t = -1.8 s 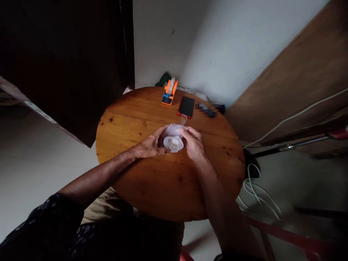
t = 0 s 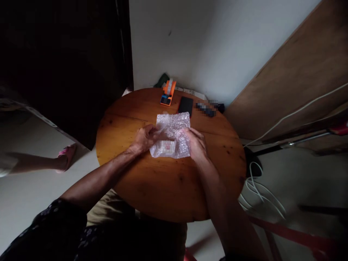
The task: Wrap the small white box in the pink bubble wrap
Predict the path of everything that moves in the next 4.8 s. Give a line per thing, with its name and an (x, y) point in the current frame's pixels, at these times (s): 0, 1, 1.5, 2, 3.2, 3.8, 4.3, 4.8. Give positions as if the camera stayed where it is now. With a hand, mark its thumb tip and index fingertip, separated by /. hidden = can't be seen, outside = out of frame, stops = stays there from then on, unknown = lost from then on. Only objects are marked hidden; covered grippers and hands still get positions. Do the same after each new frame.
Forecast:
pink bubble wrap sheet: (172, 135) (169, 138) (167, 141) stops
small white box with red logo: (167, 147) (168, 145) (167, 146) (207, 141) hidden (168, 141) stops
left hand: (159, 137)/(159, 131) (158, 125)/(162, 131) (156, 148)/(165, 134) (166, 159)/(168, 134) (157, 155)/(161, 130) (155, 147)/(160, 128) (153, 146)/(160, 129) (151, 134)/(155, 127)
right hand: (183, 127)/(181, 131) (181, 141)/(177, 151) (167, 150)/(164, 138) (204, 130)/(208, 120) unknown

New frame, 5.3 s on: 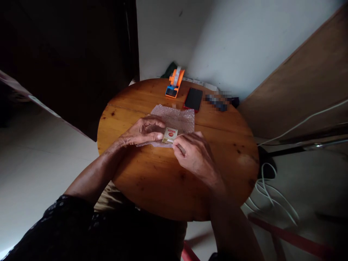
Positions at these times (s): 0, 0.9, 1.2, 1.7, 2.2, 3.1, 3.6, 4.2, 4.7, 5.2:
pink bubble wrap sheet: (172, 128) (171, 126) (174, 129) (172, 130) (172, 132) (172, 132) (169, 130) (168, 129) (165, 128) (165, 128)
left hand: (163, 135)/(164, 127) (168, 136)/(162, 136) (168, 136)/(161, 134) (168, 137)/(160, 135) (169, 137)/(161, 135) (165, 135)/(170, 136) (164, 136)/(170, 136) (156, 136)/(163, 126) (145, 134)/(144, 132) (151, 136)/(142, 137)
right hand: (176, 145)/(175, 152) (176, 136)/(178, 137) (176, 136)/(176, 137) (176, 137)/(178, 138) (177, 138)/(178, 138) (179, 136)/(182, 139) (182, 136)/(174, 136) (170, 141)/(168, 141) (166, 143)/(161, 136) (164, 143)/(162, 139)

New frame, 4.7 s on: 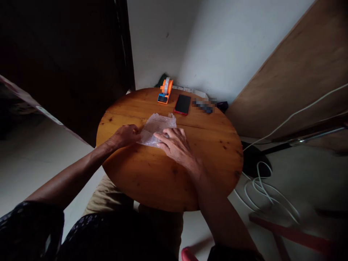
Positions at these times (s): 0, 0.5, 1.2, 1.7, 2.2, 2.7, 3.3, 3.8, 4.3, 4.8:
pink bubble wrap sheet: (157, 130) (157, 129) (163, 128) (166, 126) (167, 128) (172, 134) (173, 135) (172, 133) (168, 130) (167, 129)
left hand: (140, 136)/(139, 134) (145, 138)/(137, 138) (160, 137)/(154, 136) (162, 140)/(162, 141) (162, 140)/(166, 141) (164, 142)/(166, 141) (164, 142)/(170, 141) (165, 143)/(172, 142) (166, 142)/(173, 129) (163, 138)/(166, 125)
right hand: (158, 142)/(155, 137) (157, 142)/(155, 139) (158, 142)/(158, 135) (164, 143)/(159, 133) (163, 143)/(163, 127) (176, 142)/(174, 131) (180, 143)/(183, 139) (176, 140)/(182, 135) (167, 132)/(173, 128) (162, 141)/(166, 127)

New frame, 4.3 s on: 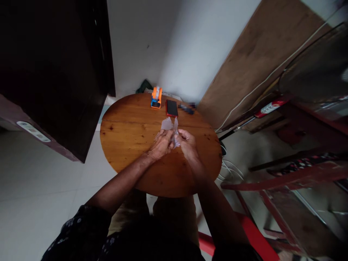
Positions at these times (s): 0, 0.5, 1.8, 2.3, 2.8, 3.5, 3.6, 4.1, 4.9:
pink bubble wrap sheet: (171, 132) (170, 132) (170, 132) (170, 130) (169, 128) (171, 141) (171, 142) (169, 144) (165, 137)
left hand: (171, 143)/(175, 131) (168, 139)/(169, 128) (170, 141)/(174, 138) (170, 142)/(175, 138) (170, 141)/(172, 136) (167, 143)/(167, 138) (166, 143)/(167, 139) (165, 148)/(168, 139) (167, 135)/(165, 133)
right hand: (174, 134)/(174, 130) (169, 142)/(168, 130) (177, 128)/(177, 125) (167, 126)/(169, 125) (170, 124)/(168, 121) (173, 142)/(172, 143) (173, 144)/(171, 145) (173, 146)/(171, 145) (166, 142)/(164, 133)

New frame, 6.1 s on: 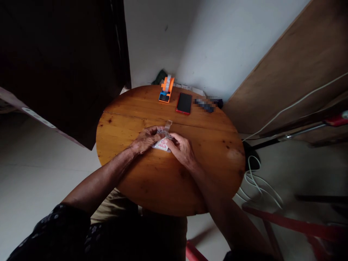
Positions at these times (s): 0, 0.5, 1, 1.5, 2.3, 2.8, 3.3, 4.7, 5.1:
left hand: (168, 135)/(167, 130) (168, 135)/(167, 132) (170, 137)/(169, 131) (167, 134)/(166, 133) (164, 135)/(164, 135) (163, 135)/(162, 136) (163, 134)/(162, 133) (164, 136)/(164, 131) (165, 136)/(165, 132)
right hand: (165, 139)/(165, 138) (165, 139)/(166, 139) (168, 129)/(165, 132) (167, 134)/(164, 135) (167, 140)/(163, 140) (164, 145)/(161, 143) (162, 145)/(160, 140) (169, 140)/(166, 141) (171, 139)/(169, 140)

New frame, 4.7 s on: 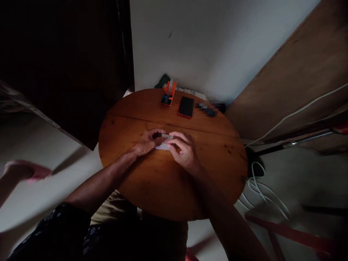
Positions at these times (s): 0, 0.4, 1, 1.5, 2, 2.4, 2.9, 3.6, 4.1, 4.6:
pink bubble wrap sheet: (165, 142) (165, 142) (167, 143) (171, 143) (168, 142) (166, 147) (172, 138) (171, 134) (172, 137) (171, 139)
small white box with red logo: (165, 143) (165, 143) (167, 143) (167, 148) (165, 153) (164, 156) (166, 149) (169, 148) stops
left hand: (166, 139)/(166, 134) (166, 139)/(167, 135) (169, 142)/(166, 128) (170, 150)/(170, 127) (166, 136)/(167, 133) (166, 135)/(169, 133) (162, 130)/(160, 125) (152, 133)/(151, 131) (162, 142)/(165, 132) (163, 154)/(169, 152)
right hand: (170, 143)/(167, 144) (172, 142)/(170, 143) (178, 137)/(173, 139) (180, 116)/(179, 118) (180, 111)/(177, 113) (167, 137)/(172, 139) (187, 128)/(186, 134) (193, 127)/(190, 131) (189, 132)/(189, 128) (189, 132)/(188, 128)

